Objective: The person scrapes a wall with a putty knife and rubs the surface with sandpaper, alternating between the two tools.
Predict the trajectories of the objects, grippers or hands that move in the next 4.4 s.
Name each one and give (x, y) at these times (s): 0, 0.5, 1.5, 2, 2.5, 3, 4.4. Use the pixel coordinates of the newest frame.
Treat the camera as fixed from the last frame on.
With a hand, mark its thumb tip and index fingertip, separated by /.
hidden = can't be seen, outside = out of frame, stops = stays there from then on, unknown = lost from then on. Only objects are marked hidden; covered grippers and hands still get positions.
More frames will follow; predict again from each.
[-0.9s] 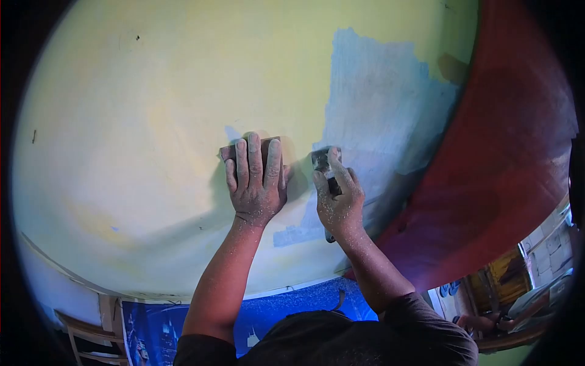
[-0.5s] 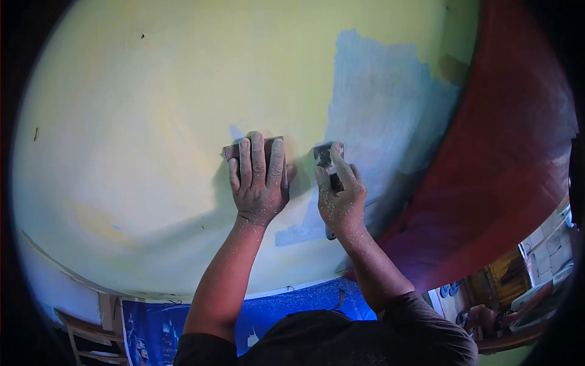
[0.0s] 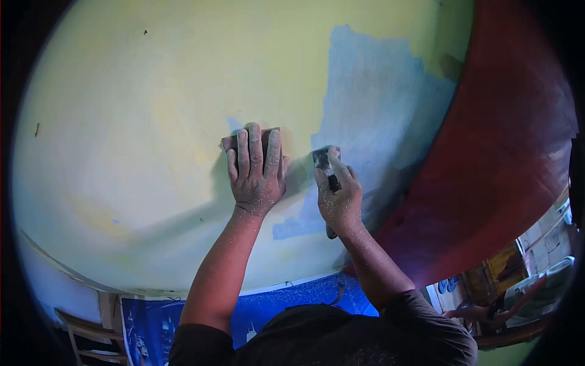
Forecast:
brown sandpaper piece: (252, 142) (251, 143) (290, 170) (291, 178) (292, 178) (329, 62) (291, 203)
metal putty knife: (331, 177) (334, 162) (358, 244) (357, 236) (360, 234) stops
left hand: (281, 157)/(272, 131) (282, 158)/(272, 132) (308, 183)/(307, 162) (303, 188)/(307, 171) (307, 190)/(308, 171) (356, 87)/(358, 61) (304, 215)/(309, 199)
right hand: (320, 171)/(330, 147) (323, 156)/(334, 136) (351, 243)/(359, 227) (349, 234)/(357, 216) (353, 233)/(361, 215) (355, 235)/(362, 216) (354, 238)/(366, 209)

